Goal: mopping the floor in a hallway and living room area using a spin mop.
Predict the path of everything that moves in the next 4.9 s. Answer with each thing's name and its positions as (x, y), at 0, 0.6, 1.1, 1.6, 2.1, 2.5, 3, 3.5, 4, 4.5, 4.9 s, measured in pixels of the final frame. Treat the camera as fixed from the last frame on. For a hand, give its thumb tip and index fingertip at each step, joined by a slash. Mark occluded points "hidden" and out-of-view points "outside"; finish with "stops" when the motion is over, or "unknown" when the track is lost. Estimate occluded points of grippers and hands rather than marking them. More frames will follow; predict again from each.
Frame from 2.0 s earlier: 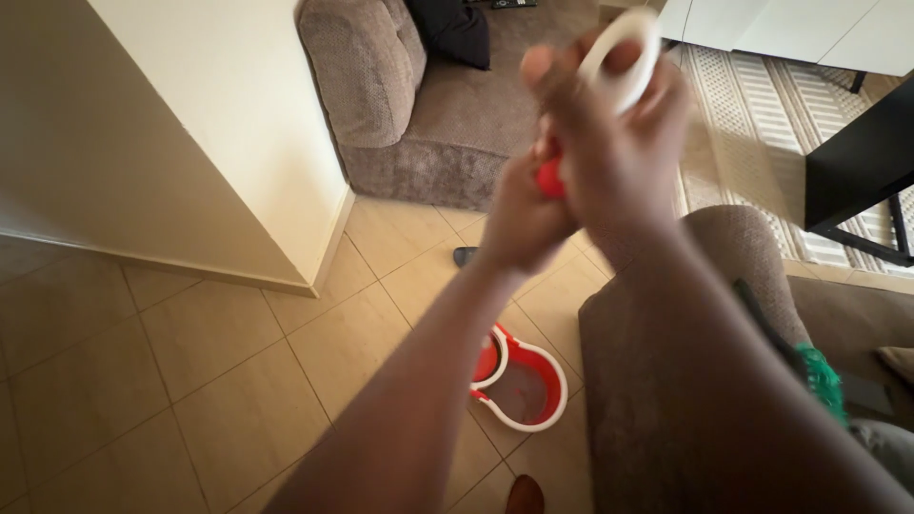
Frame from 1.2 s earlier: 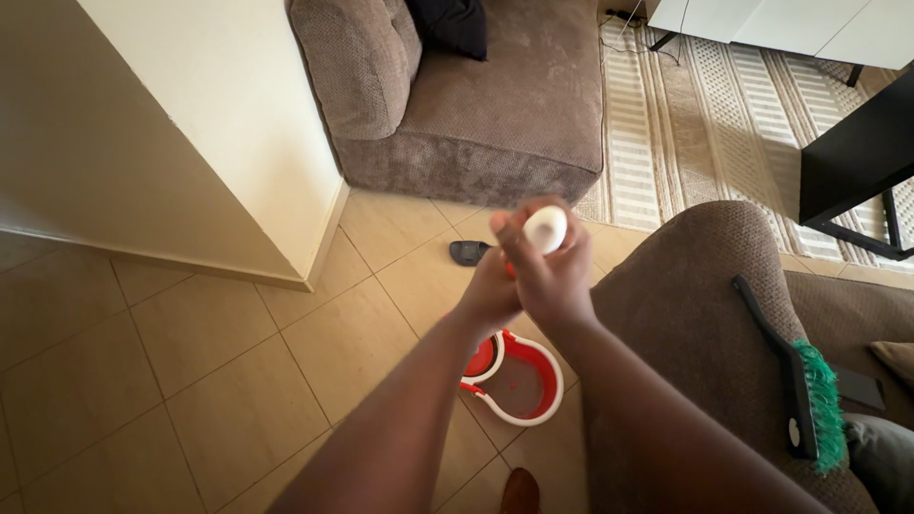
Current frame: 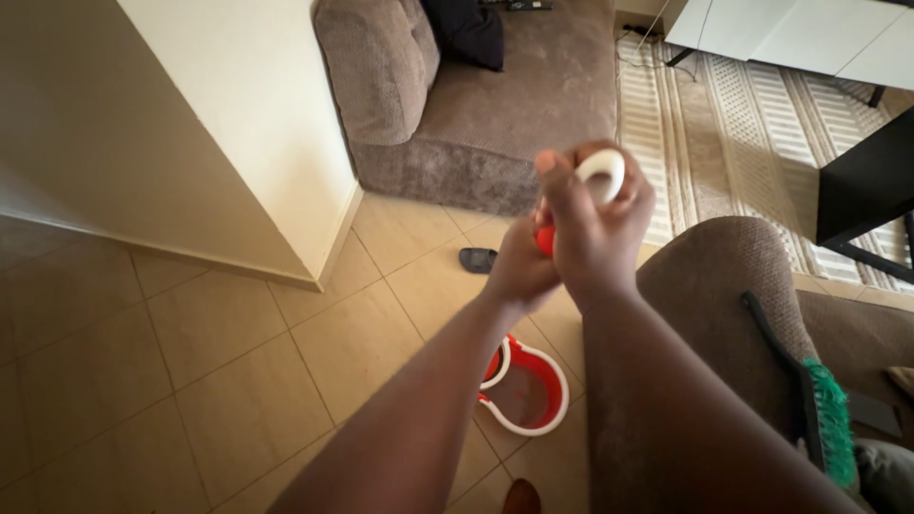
red spin mop with steel pole: (546, 240) (509, 301) (593, 172) (526, 241) (504, 288) (626, 202) (567, 207) (530, 296) (569, 254) (546, 237) (534, 284)
left hand: (592, 252)/(589, 224) (526, 311)/(516, 291) (656, 179)/(630, 181) (570, 241)/(561, 221) (519, 301)/(514, 285) (668, 218)/(641, 181) (627, 223)/(622, 183) (567, 304)/(565, 288) (608, 254)/(579, 192) (575, 237)/(575, 232) (565, 286)/(566, 272)
right hand: (547, 161)/(563, 180) (478, 303)/(490, 305) (610, 35)/(614, 48) (530, 179)/(547, 187) (479, 284)/(485, 281) (636, 114)/(623, 121) (586, 129)/(604, 128) (529, 269)/(531, 273) (638, 165)/(586, 217) (560, 128)/(558, 159) (542, 222)/(543, 247)

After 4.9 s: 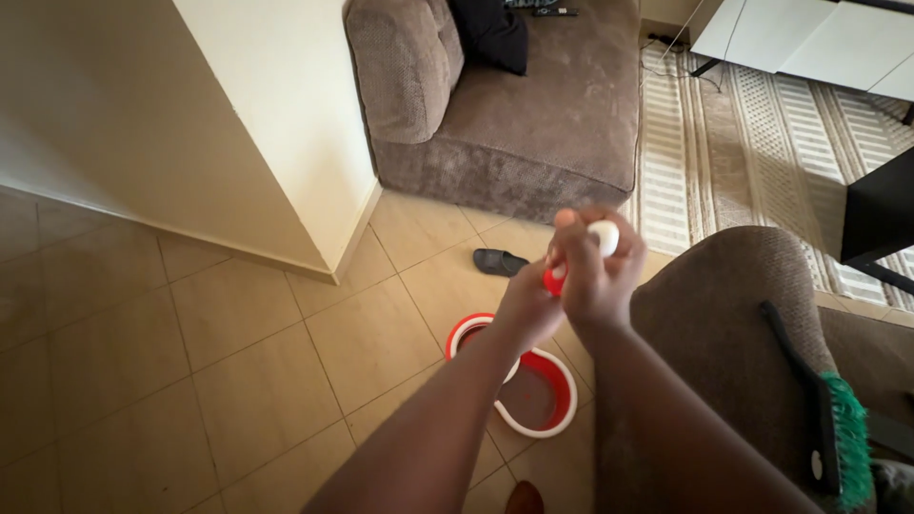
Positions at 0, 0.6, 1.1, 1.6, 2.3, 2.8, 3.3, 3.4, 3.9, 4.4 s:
red spin mop with steel pole: (553, 281) (534, 322) (603, 227) (568, 269) (534, 268) (645, 222) (538, 278) (526, 269) (432, 261) (271, 274)
left hand: (581, 286)/(582, 272) (552, 330)/(546, 317) (633, 236)/(608, 218) (601, 278)/(591, 270) (550, 282)/(534, 280) (694, 226)/(646, 217) (523, 301)/(502, 274) (521, 299)/(499, 270) (436, 293)/(425, 296) (303, 282)/(290, 268)
right hand: (566, 219)/(565, 244) (540, 289)/(540, 299) (655, 123)/(656, 136) (584, 214)/(587, 217) (554, 296)/(549, 266) (567, 268)/(559, 259) (571, 209)/(572, 211) (567, 178)/(570, 182) (435, 192)/(437, 173) (242, 247)/(251, 232)

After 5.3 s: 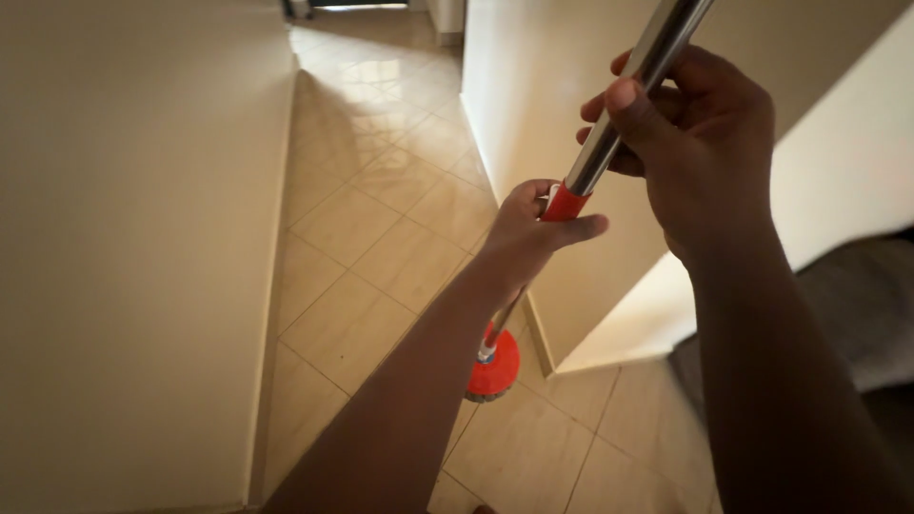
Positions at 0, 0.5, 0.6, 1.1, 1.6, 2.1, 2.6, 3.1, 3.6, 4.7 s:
red spin mop with steel pole: (567, 201) (490, 127) (472, 112) (390, 32) outside outside outside outside outside outside
left hand: (599, 220)/(573, 192) (524, 148)/(502, 132) (509, 132)/(488, 120) (428, 55)/(418, 49) (424, 10)/(407, 20) outside outside outside outside outside
right hand: (617, 84)/(620, 69) (485, 20)/(483, 6) (457, 8)/outside outside outside outside outside outside outside outside

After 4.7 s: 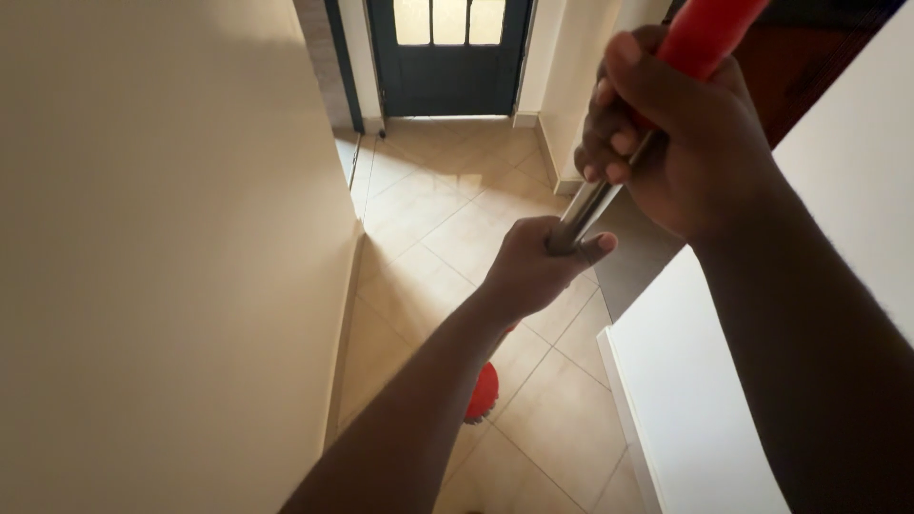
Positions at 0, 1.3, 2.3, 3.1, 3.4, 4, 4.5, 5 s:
red spin mop with steel pole: (566, 237) (472, 14) outside outside outside outside outside outside
left hand: (613, 239)/(565, 267) (495, 50)/(475, 59) outside outside outside outside outside outside
right hand: (628, 51)/(620, 95) outside outside outside outside outside outside outside

